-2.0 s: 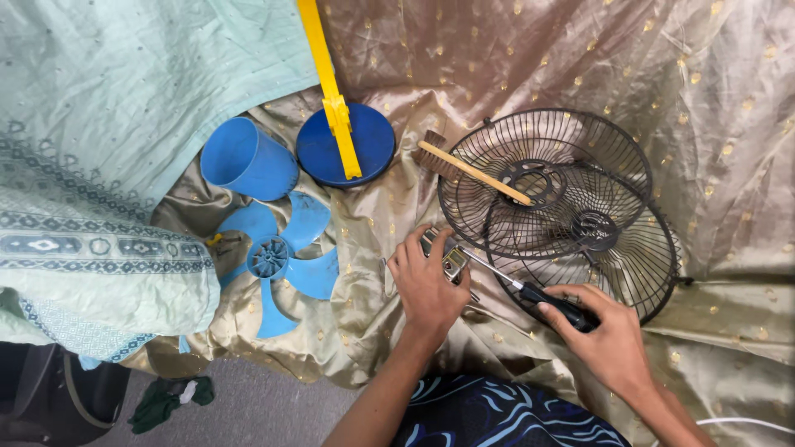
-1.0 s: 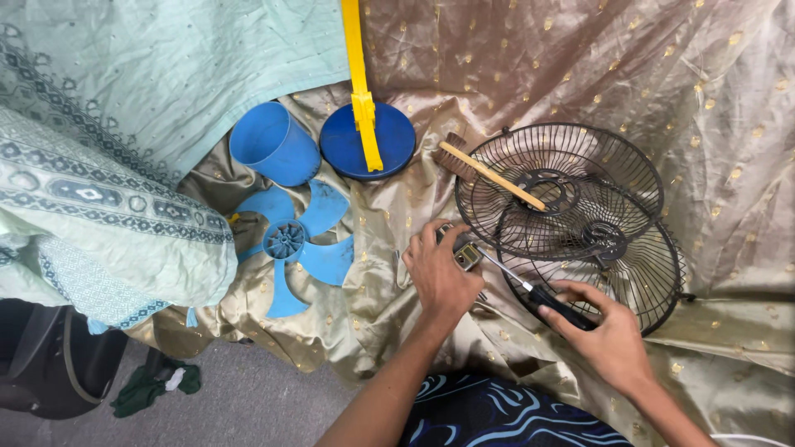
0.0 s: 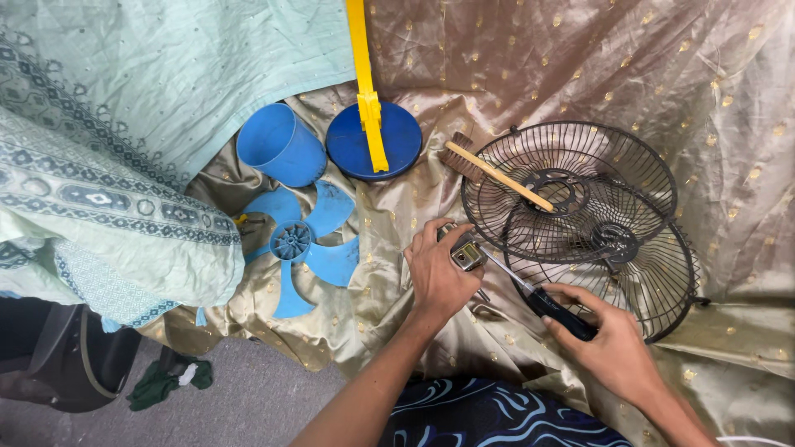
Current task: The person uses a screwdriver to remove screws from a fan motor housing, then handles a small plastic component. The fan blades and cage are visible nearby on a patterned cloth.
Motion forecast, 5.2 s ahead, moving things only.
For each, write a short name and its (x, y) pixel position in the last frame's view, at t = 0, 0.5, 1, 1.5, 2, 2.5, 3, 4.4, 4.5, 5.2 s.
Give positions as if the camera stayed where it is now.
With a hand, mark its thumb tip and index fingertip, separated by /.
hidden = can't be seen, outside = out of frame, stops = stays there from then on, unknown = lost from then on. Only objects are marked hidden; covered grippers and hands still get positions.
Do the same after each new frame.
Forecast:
black-handled screwdriver: (539, 299) (536, 298) (531, 303) (517, 294) (532, 331) stops
metal fan motor: (462, 250) (464, 253) (464, 251) (458, 250) (458, 250) (477, 276) (503, 291) stops
black wire fan grille with open hub: (566, 192) (566, 192) (566, 192) (566, 192) (566, 192) (566, 192) (566, 192) (588, 175) stops
left hand: (481, 268)/(472, 226) (480, 274)/(473, 235) (478, 270)/(459, 211) (356, 262)/(356, 262) (402, 257)/(401, 239) (402, 272)/(409, 252) (408, 269)/(398, 248) (453, 242)/(447, 246) (453, 244)/(444, 247) (448, 225)/(454, 241)
right hand: (547, 323)/(553, 289) (545, 306)/(540, 290) (551, 303)/(540, 313) (517, 315)/(519, 280) (477, 281)/(468, 259) (467, 318)/(482, 246) (489, 331)/(525, 274) (571, 246)/(567, 226) (586, 243)/(596, 221) (548, 271)/(544, 263)

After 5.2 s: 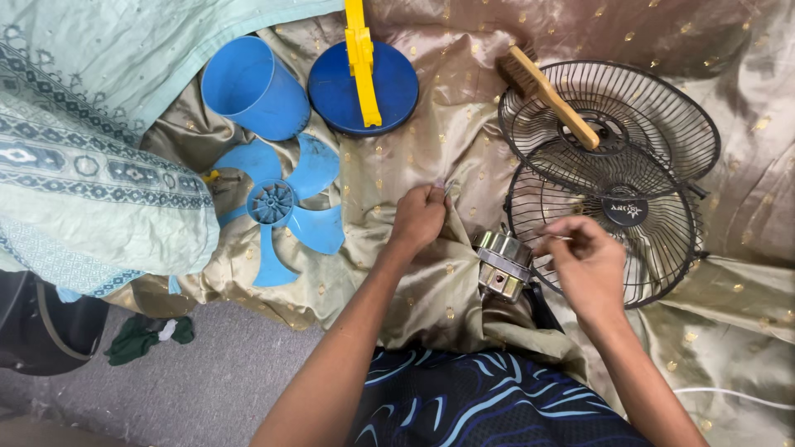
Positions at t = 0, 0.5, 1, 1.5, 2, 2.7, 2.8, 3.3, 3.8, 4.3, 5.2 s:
small thin metal screw: hidden hidden hidden hidden (414, 196) (463, 191) (468, 198) (478, 215) (482, 222) (495, 228) (513, 229)
left hand: (440, 189)/(446, 207) (412, 190)/(411, 193) (390, 202)/(388, 201) (397, 193)/(395, 193) (418, 201)/(412, 189) (451, 199)/(444, 191) (456, 205)/(448, 196) (465, 224)/(453, 217) (471, 230)/(458, 233) (481, 236)/(468, 241) (508, 232)/(491, 237)
right hand: (549, 239)/(546, 231) (511, 249)/(507, 232) (427, 238)/(457, 227) (455, 178)/(454, 161) (444, 170)/(444, 154) (479, 194)/(479, 189) (481, 203)/(482, 195) (490, 216)/(495, 208) (497, 225)/(498, 213) (513, 230)/(511, 224) (533, 235)/(533, 222)

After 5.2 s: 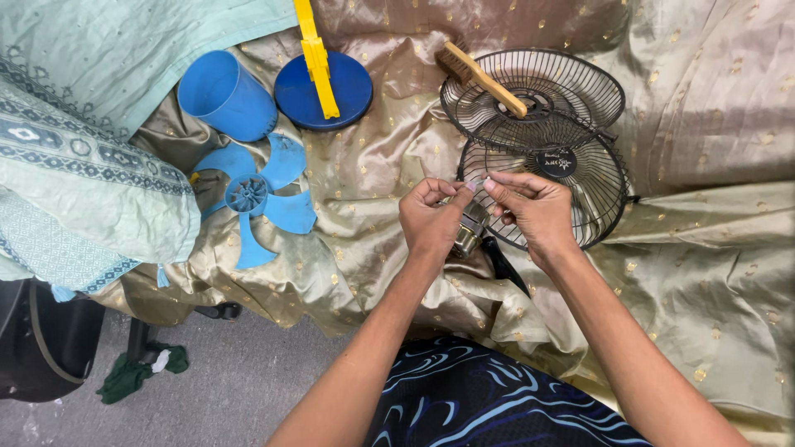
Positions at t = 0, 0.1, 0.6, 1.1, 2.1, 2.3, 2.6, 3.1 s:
left hand: (470, 189)/(456, 195) (469, 190)/(456, 196) (465, 188)/(447, 190) (467, 181)/(445, 192) (457, 191)/(448, 198) (465, 184)/(441, 196) (460, 177)/(435, 193) (457, 182)/(435, 194)
right hand: (491, 186)/(490, 176) (490, 186)/(488, 177) (491, 189)/(494, 174) (488, 197)/(488, 187) (488, 203)/(478, 190) (486, 199)/(480, 186) (476, 191)/(475, 181) (477, 192)/(471, 180)

